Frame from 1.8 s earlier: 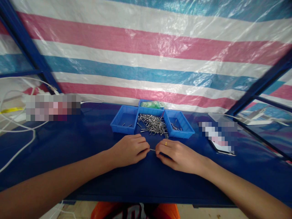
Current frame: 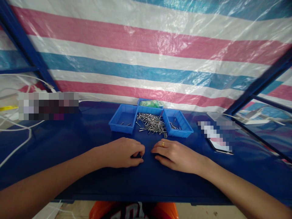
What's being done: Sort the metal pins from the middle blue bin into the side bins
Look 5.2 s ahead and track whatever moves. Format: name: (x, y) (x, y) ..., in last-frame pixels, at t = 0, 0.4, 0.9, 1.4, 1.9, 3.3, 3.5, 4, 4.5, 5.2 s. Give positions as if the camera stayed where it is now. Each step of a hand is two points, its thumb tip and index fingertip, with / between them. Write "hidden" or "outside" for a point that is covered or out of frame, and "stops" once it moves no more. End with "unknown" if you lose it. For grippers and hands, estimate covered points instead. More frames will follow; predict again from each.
silver metal pin: (142, 157) (147, 155) (154, 152) (151, 150) (153, 154) (152, 154) (150, 154) (151, 151) (152, 148) (153, 147)
left hand: (140, 160)/(140, 160) (147, 157)/(148, 158) (150, 153)/(152, 151) (147, 152)/(147, 151) (151, 159)/(150, 157) (151, 156)/(150, 157) (147, 154)/(149, 155) (149, 152)/(148, 154) (149, 149)/(148, 149) (149, 149)/(148, 150)
right hand: (157, 158)/(151, 155) (154, 159)/(152, 157) (155, 153)/(155, 156) (156, 152)/(154, 154) (156, 155)/(154, 157) (155, 154)/(155, 158) (153, 156)/(152, 156) (154, 154)/(152, 153) (156, 151)/(153, 151) (156, 150)/(155, 150)

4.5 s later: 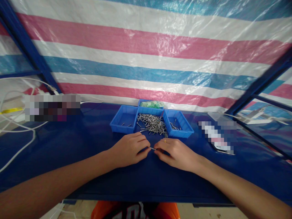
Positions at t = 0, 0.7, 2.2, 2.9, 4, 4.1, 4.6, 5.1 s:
left hand: (150, 149)/(148, 149) (150, 149)/(149, 150) (149, 151)/(147, 154) (149, 148)/(149, 149) (154, 156)/(147, 157) (154, 155)/(147, 157) (153, 157)/(150, 158) (148, 155)/(146, 157)
right hand: (156, 152)/(154, 152) (157, 150)/(156, 151) (157, 160)/(148, 152) (156, 153)/(153, 153) (156, 152)/(158, 155) (156, 152)/(158, 155) (155, 155)/(156, 158) (155, 157)/(155, 154)

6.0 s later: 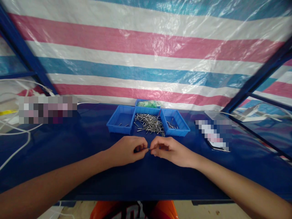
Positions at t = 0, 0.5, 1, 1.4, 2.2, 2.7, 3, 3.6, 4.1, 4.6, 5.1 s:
silver metal pin: (149, 149) (151, 151) (151, 149) (131, 120) hidden hidden hidden hidden hidden hidden hidden
left hand: (145, 150)/(144, 152) (146, 152)/(147, 155) (145, 151)/(146, 153) (128, 122)/(126, 125) (143, 154)/(143, 154) (142, 154)/(140, 155) (142, 155)/(140, 154) (142, 154)/(140, 154) (142, 154)/(140, 154) (143, 154)/(140, 153) (143, 149)/(145, 145)
right hand: (151, 152)/(152, 152) (150, 154)/(150, 155) (151, 154)/(150, 152) (156, 144)/(150, 137) (155, 146)/(148, 139) (155, 146)/(150, 140) (154, 145)/(149, 137) (155, 143)/(153, 140) (155, 142)/(153, 138) (155, 143)/(153, 141) (154, 153)/(150, 153)

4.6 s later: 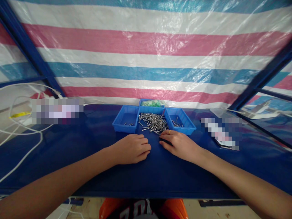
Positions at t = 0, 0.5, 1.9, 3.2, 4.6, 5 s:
left hand: (149, 152)/(146, 152) (148, 148)/(151, 144) (149, 143)/(147, 144) (151, 142)/(149, 143) (153, 150)/(153, 149) (149, 145)/(147, 147)
right hand: (160, 142)/(158, 140) (160, 151)/(156, 152) (160, 146)/(160, 150) (160, 147)/(159, 149) (157, 150)/(157, 151) (161, 144)/(160, 145)

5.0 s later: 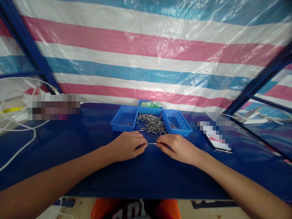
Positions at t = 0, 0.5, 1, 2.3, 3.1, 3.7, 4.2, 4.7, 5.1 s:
left hand: (147, 146)/(145, 148) (149, 146)/(149, 147) (152, 150)/(153, 150) (148, 147)/(146, 148) (148, 146)/(145, 147) (151, 147)/(151, 146) (150, 150)/(148, 150) (148, 145)/(145, 146) (151, 146)/(151, 144)
right hand: (158, 145)/(158, 146) (156, 149)/(155, 150) (154, 150)/(154, 153) (157, 147)/(155, 150) (156, 147)/(157, 151) (155, 152)/(158, 155) (157, 148)/(155, 150) (158, 146)/(158, 149) (156, 148)/(157, 152)

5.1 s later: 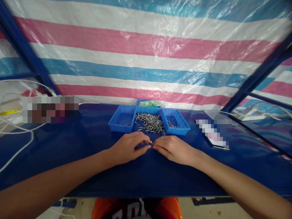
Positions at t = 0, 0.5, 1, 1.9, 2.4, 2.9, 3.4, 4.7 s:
silver metal pin: (151, 143) (148, 149) (150, 147) (150, 144) (152, 147) (150, 140) (151, 143) (151, 151)
left hand: (148, 146)/(149, 143) (148, 152)/(149, 152) (148, 150)/(146, 149) (146, 144)/(146, 145) (148, 149)/(148, 148) (145, 140)/(146, 140) (147, 145)/(146, 146) (149, 151)/(150, 151)
right hand: (154, 147)/(155, 151) (152, 151)/(151, 152) (152, 150)/(151, 150) (155, 147)/(154, 149) (154, 149)/(153, 150) (155, 144)/(154, 144) (155, 144)/(154, 145) (152, 151)/(152, 152)

